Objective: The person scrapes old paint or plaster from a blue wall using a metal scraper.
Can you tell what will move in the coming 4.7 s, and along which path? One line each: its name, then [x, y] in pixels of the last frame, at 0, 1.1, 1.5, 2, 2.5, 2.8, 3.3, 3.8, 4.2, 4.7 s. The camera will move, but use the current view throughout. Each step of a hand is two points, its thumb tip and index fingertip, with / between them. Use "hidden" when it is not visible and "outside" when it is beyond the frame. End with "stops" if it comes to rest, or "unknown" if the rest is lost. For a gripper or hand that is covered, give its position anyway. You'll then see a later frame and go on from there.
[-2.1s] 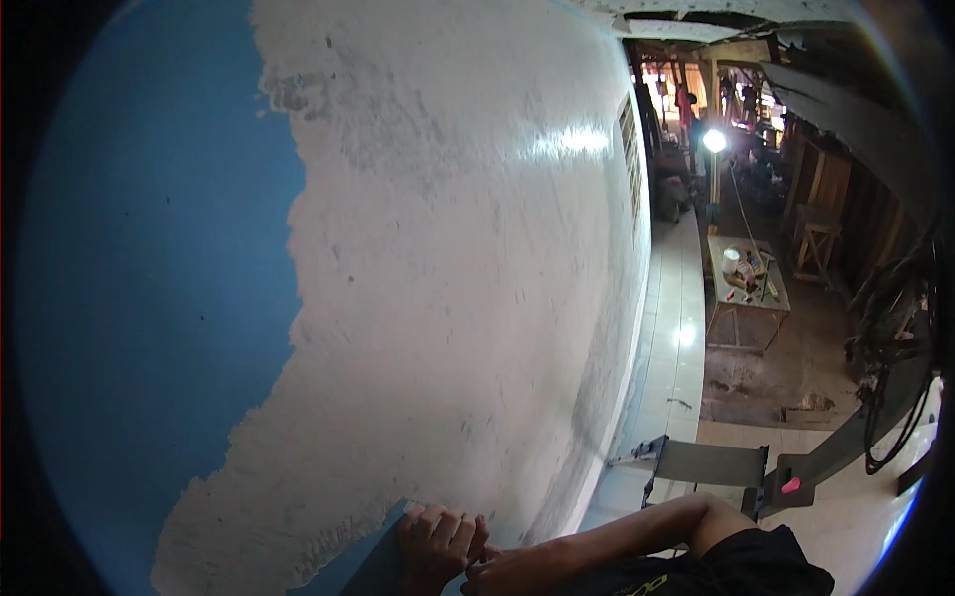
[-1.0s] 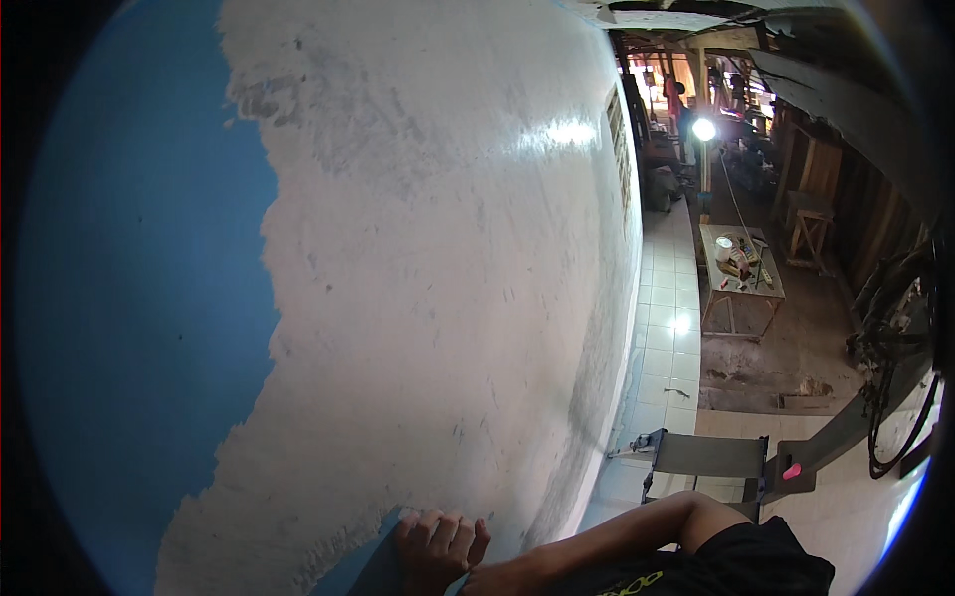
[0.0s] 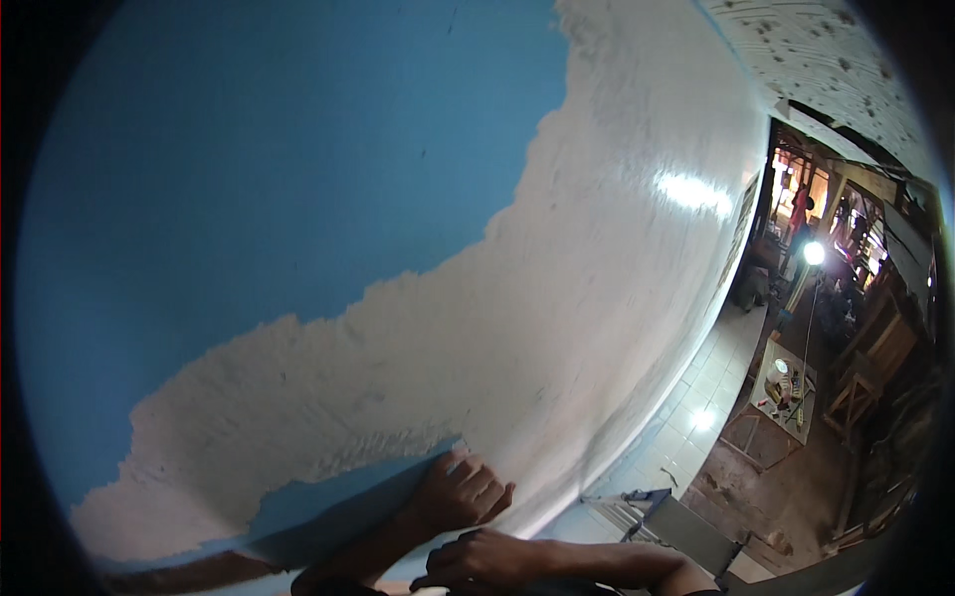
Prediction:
metal paint scraper: hidden [573, 459] [545, 428] [533, 320] [510, 276] [515, 314] [521, 318] [499, 317] [480, 336] [467, 327]
left hand: [507, 485]/[486, 486] [506, 484]/[479, 499] [493, 479]/[466, 502] [488, 492]/[465, 510] [488, 485]/[469, 499] [489, 486]/[469, 501] [494, 483]/[473, 501] [492, 480]/[471, 499] [489, 479]/[470, 498] [440, 494]/[435, 505]
right hand: [449, 595]/[419, 590] [578, 485]/[569, 494] [563, 465]/[554, 428] [564, 390]/[548, 348] [542, 365]/[521, 315] [549, 384]/[526, 344] [550, 380]/[526, 339] [528, 392]/[505, 351] [517, 398]/[487, 359] [512, 400]/[478, 364]

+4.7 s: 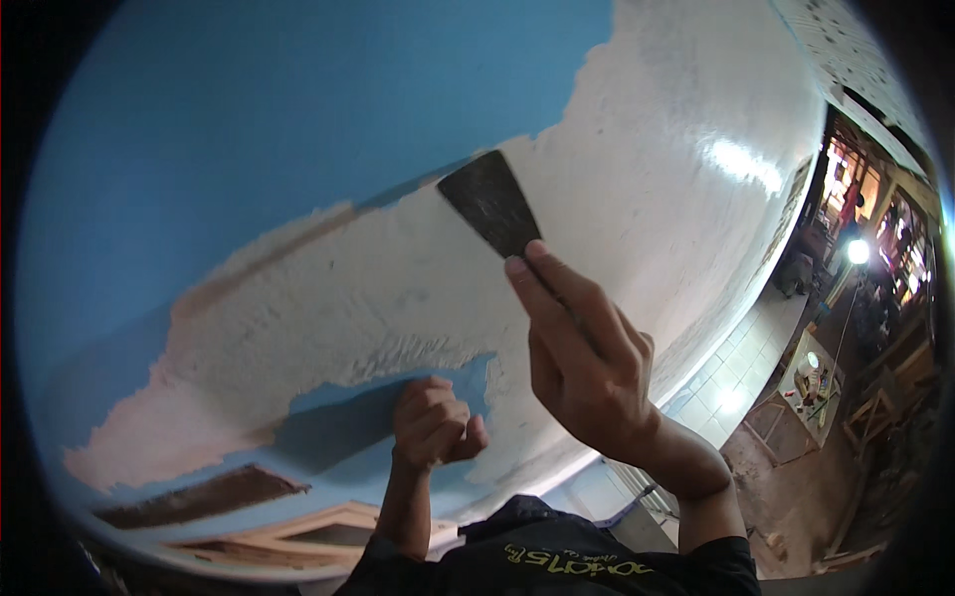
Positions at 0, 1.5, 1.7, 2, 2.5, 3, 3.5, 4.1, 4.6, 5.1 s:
metal paint scraper: [513, 235] hidden [689, 198] [606, 185] [578, 208] [576, 197] [575, 161] [555, 203] [563, 203] [586, 194]
left hand: [469, 412]/[462, 424] [495, 394]/[467, 420] [495, 406]/[466, 429] [477, 420]/[457, 438] [463, 425]/[448, 438] [463, 423]/[452, 437] [467, 417]/[451, 433] [464, 417]/[452, 431] stops

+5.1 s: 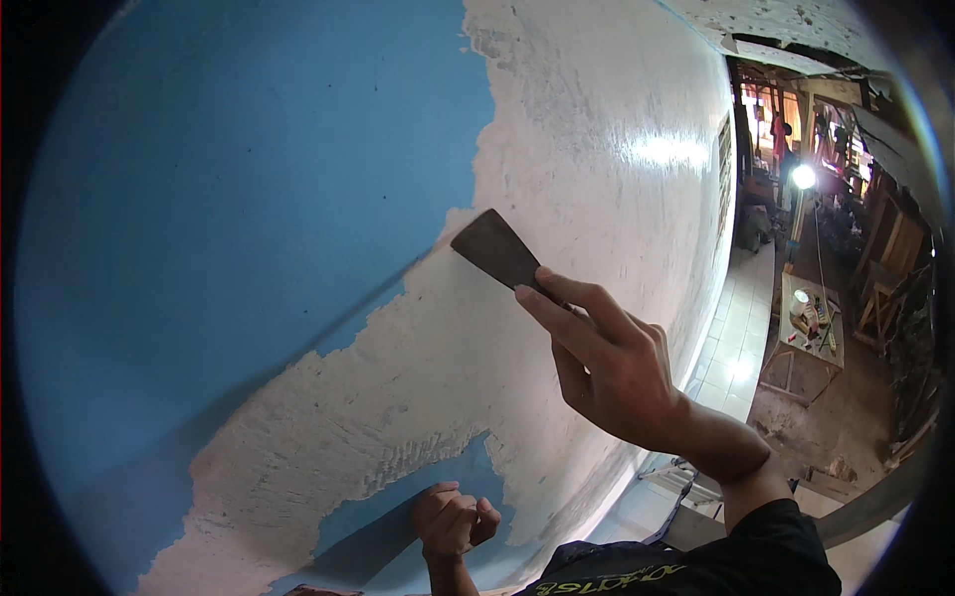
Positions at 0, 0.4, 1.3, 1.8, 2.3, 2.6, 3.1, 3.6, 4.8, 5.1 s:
metal paint scraper: [521, 273] [522, 228] [511, 203] [528, 230] [523, 225] [520, 224] [530, 217] [536, 223] [541, 187] [540, 171]
right hand: [558, 322]/[527, 281] [564, 296]/[529, 256] [557, 280]/[525, 233] [564, 280]/[530, 236] [568, 289]/[531, 244] [566, 289]/[530, 241] [572, 276]/[535, 227] [577, 269]/[535, 223] [589, 249]/[544, 198] [585, 240]/[540, 187]

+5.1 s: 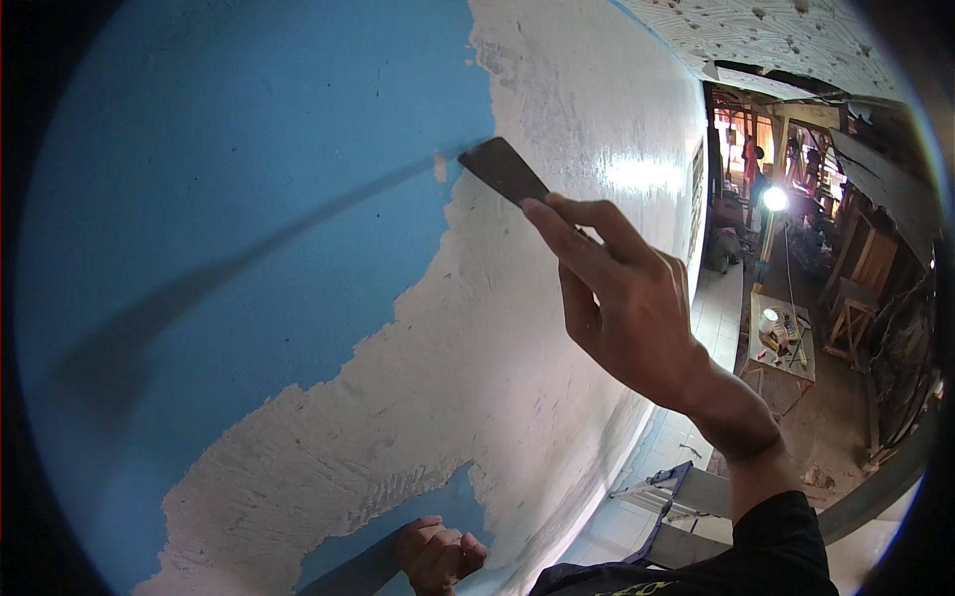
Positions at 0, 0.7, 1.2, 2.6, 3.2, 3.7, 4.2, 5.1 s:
metal paint scraper: [530, 194] [508, 227] [501, 209] [491, 224] [485, 222] [500, 229] [490, 188] [499, 235]
right hand: [573, 267]/[530, 211] [555, 291]/[513, 238] [553, 290]/[509, 231] [546, 312]/[503, 254] [549, 308]/[498, 251] [555, 305]/[506, 253] [545, 281]/[497, 220] [553, 294]/[501, 240]

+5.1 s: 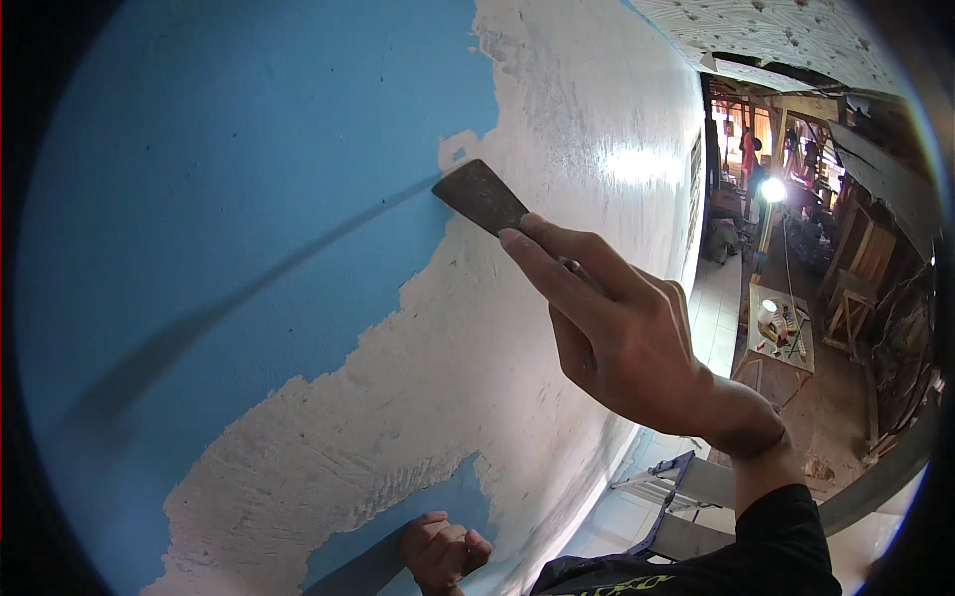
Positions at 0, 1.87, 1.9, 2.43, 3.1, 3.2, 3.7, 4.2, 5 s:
metal paint scraper: [509, 221] [508, 170] [516, 175] [682, 465] [709, 503] stops
left hand: [458, 530]/[455, 545] [464, 521]/[462, 533] [463, 520]/[461, 533] [432, 527]/[441, 531] [444, 512]/[446, 520] [438, 517]/[441, 522] [457, 494]/[459, 504] [590, 556]/[579, 554] [548, 511]/[540, 508]
right hand: [562, 279]/[512, 226] [561, 255]/[524, 199] [563, 256]/[528, 201] [679, 483]/[688, 460] [695, 516]/[699, 510] [695, 517]/[699, 509] [694, 514]/[696, 508] [693, 514]/[694, 509] [690, 519]/[691, 514]

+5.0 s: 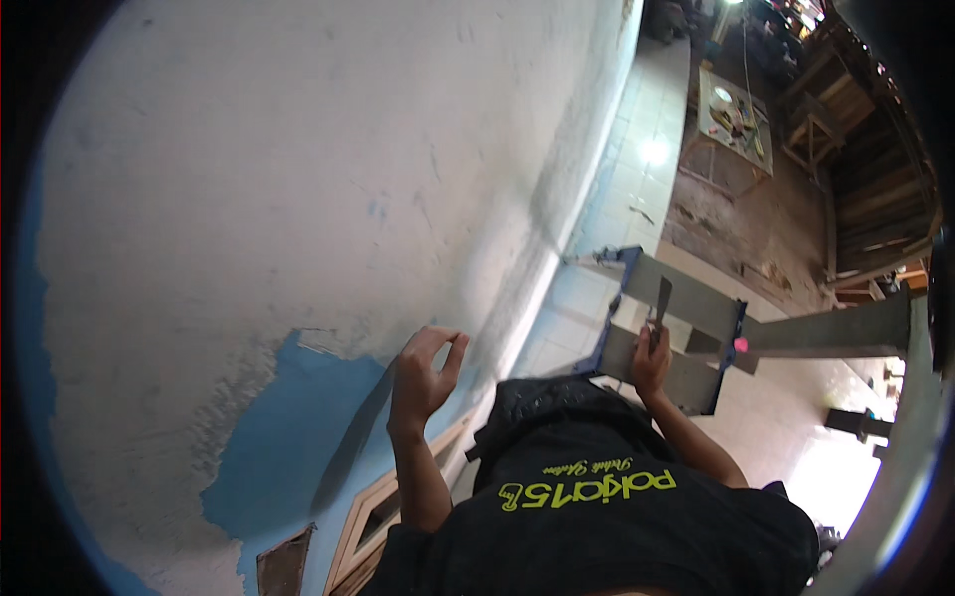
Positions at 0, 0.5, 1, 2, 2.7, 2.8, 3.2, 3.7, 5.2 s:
metal paint scraper: [660, 313] [627, 276] outside hidden hidden hidden hidden hidden hidden
left hand: [465, 343]/[457, 338] [338, 411]/[325, 414] [333, 385]/[324, 387] [351, 383]/[334, 385] [350, 383]/[337, 386] [349, 383]/[337, 386] [346, 393]/[335, 391] [338, 392]/[329, 390] [345, 407]/[337, 400]
right hand: [644, 329]/[646, 322] [630, 293]/[635, 269] [453, 55]/outside unknown

